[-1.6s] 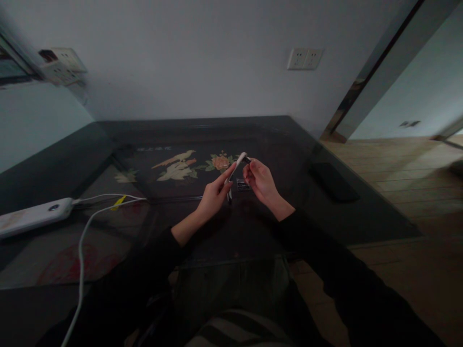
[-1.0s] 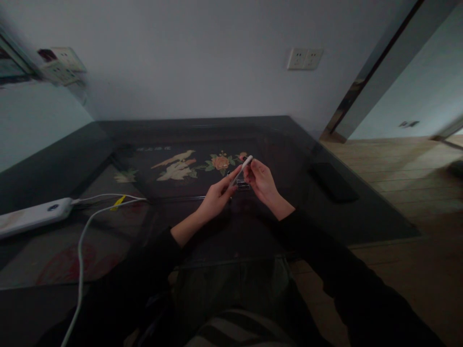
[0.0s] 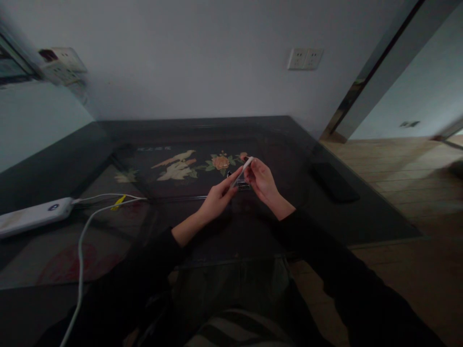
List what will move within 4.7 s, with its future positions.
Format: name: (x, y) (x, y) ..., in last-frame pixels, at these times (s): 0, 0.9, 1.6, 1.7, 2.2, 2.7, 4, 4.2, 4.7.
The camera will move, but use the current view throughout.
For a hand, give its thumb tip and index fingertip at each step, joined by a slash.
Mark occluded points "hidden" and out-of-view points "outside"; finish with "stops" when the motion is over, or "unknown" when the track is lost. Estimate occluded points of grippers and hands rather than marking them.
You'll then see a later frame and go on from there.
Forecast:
white toothbrush: (242, 173) (235, 167) (239, 171) (238, 170) (236, 168) (242, 172) (241, 172) (239, 170) (234, 167)

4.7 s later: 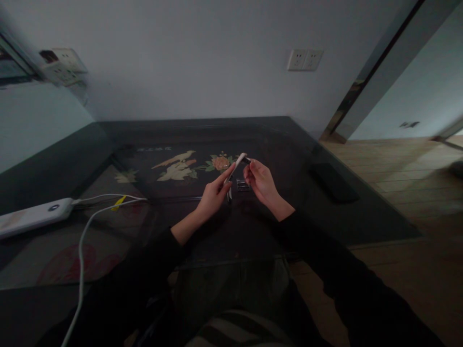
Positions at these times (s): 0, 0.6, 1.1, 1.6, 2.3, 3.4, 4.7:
right hand: (251, 161)/(245, 169) (251, 160)/(241, 161) (250, 161)/(244, 167) (251, 160)/(241, 161) (249, 162)/(244, 167) stops

